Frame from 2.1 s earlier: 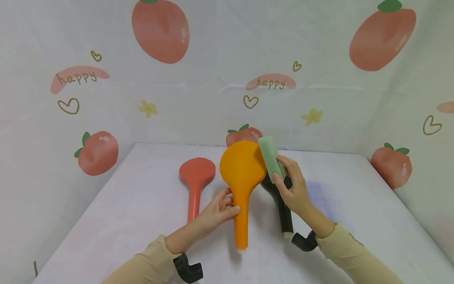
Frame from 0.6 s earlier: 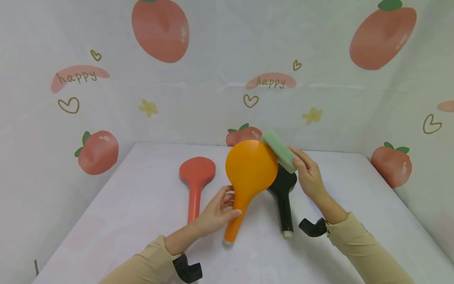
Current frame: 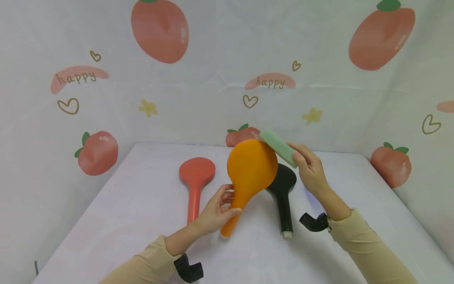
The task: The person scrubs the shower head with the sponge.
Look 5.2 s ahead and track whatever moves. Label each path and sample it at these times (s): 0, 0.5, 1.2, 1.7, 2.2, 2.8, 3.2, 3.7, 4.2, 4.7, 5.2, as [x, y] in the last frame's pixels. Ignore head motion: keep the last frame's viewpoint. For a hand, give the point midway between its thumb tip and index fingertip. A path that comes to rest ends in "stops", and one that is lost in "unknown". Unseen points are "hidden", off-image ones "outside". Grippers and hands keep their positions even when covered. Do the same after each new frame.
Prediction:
orange shower head: [248, 177] [246, 175] [248, 178] [249, 178] [251, 180] [250, 180] [249, 180] [247, 185] [248, 186] [243, 196] [243, 198]
green sponge: [279, 148] [280, 149] [273, 146] [275, 147] [271, 148] [263, 149] [266, 149] [256, 154] [256, 155] [242, 170] [242, 170]
right hand: [290, 149] [290, 149] [281, 149] [284, 148] [277, 151] [266, 157] [267, 155] [256, 164] [254, 168] [242, 184] [241, 187]

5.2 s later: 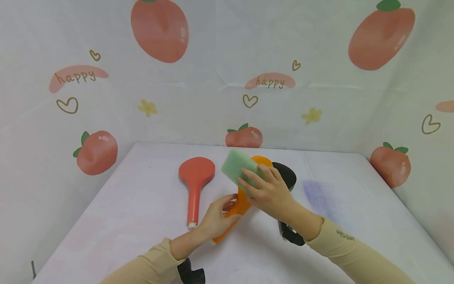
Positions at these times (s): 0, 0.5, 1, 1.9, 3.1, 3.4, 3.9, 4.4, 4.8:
orange shower head: [243, 197] [254, 176] [253, 172] [231, 172] [237, 191] [242, 197] [246, 190] [247, 192] [246, 197]
green sponge: [243, 170] [237, 183] [238, 182] [258, 179] [252, 181] [246, 184] [240, 186] [240, 187] [247, 177]
left hand: [239, 207] [239, 209] [239, 206] [226, 190] [244, 205] [243, 207] [244, 206] [243, 209] [243, 211]
right hand: [241, 186] [236, 199] [237, 199] [259, 194] [253, 199] [250, 201] [244, 203] [243, 203] [248, 193]

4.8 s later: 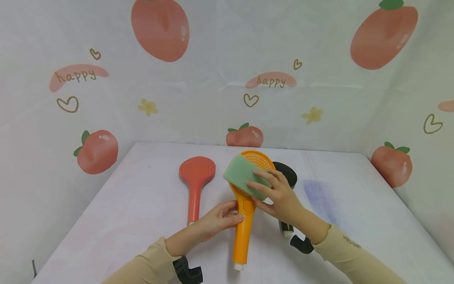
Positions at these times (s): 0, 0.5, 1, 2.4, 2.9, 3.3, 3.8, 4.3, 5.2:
orange shower head: [247, 197] [248, 191] [246, 199] [246, 191] [243, 185] [240, 183] stops
green sponge: [248, 177] [262, 162] [246, 179] [253, 177] [269, 165] [263, 179] [258, 187] stops
left hand: [243, 211] [244, 212] [244, 211] [242, 208] [242, 206] [240, 201] [237, 195] [232, 187] [228, 186]
right hand: [249, 193] [259, 176] [247, 195] [256, 191] [269, 180] [264, 193] [260, 203] stops

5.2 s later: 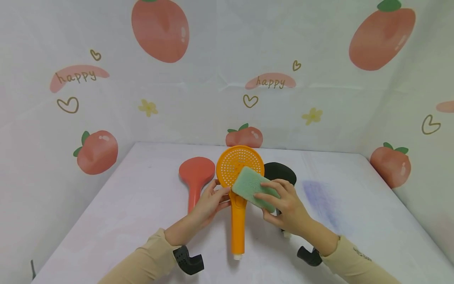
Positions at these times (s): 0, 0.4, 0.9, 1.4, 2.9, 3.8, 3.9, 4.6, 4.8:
orange shower head: [238, 184] [238, 183] [235, 179] [234, 178] [230, 175] [226, 172] [224, 170] stops
green sponge: [255, 189] [254, 193] [248, 209] [253, 202] [245, 214] [248, 201] [249, 204] [248, 195] [247, 195]
left hand: [228, 187] [227, 186] [222, 181] [220, 180] [217, 178] [214, 175] [213, 174] stops
right hand: [258, 204] [257, 207] [255, 223] [260, 216] [249, 230] [252, 218] [252, 220] [251, 212] [249, 209]

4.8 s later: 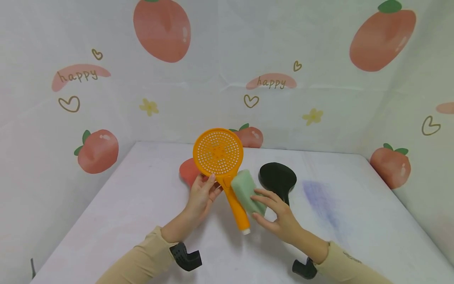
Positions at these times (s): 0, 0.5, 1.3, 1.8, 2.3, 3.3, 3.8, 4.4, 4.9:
orange shower head: [223, 168] [218, 163] [220, 166] [224, 169] [227, 172] [230, 174] stops
green sponge: [248, 194] [247, 210] [247, 212] [248, 199] [249, 199] [250, 199] [246, 201] [246, 203] [241, 232]
left hand: [211, 172] [206, 168] [208, 169] [214, 173] [221, 176] [227, 181] [230, 181] [225, 179] [222, 178]
right hand: [250, 208] [251, 223] [251, 225] [250, 213] [250, 214] [251, 216] [250, 218] [249, 220] [248, 241]

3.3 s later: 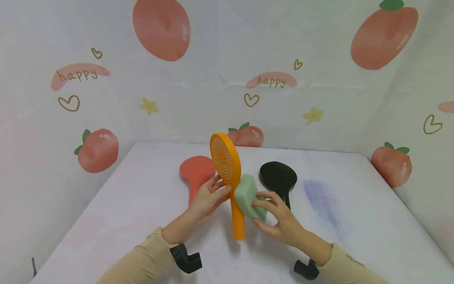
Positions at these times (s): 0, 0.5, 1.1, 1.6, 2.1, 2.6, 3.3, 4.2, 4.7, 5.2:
orange shower head: [230, 174] [225, 174] [227, 175] [228, 176] [234, 178] [229, 174] [230, 172] [226, 169] [230, 173] [223, 164]
green sponge: [250, 199] [246, 200] [246, 203] [241, 231] [243, 205] [241, 224] [248, 194] [245, 224] [247, 193] [249, 202]
left hand: [227, 180] [230, 180] [225, 179] [222, 177] [227, 181] [222, 177] [222, 179] [218, 173] [223, 179] [215, 168]
right hand: [251, 215] [250, 218] [249, 220] [248, 241] [247, 223] [247, 239] [252, 212] [250, 239] [251, 212] [251, 218]

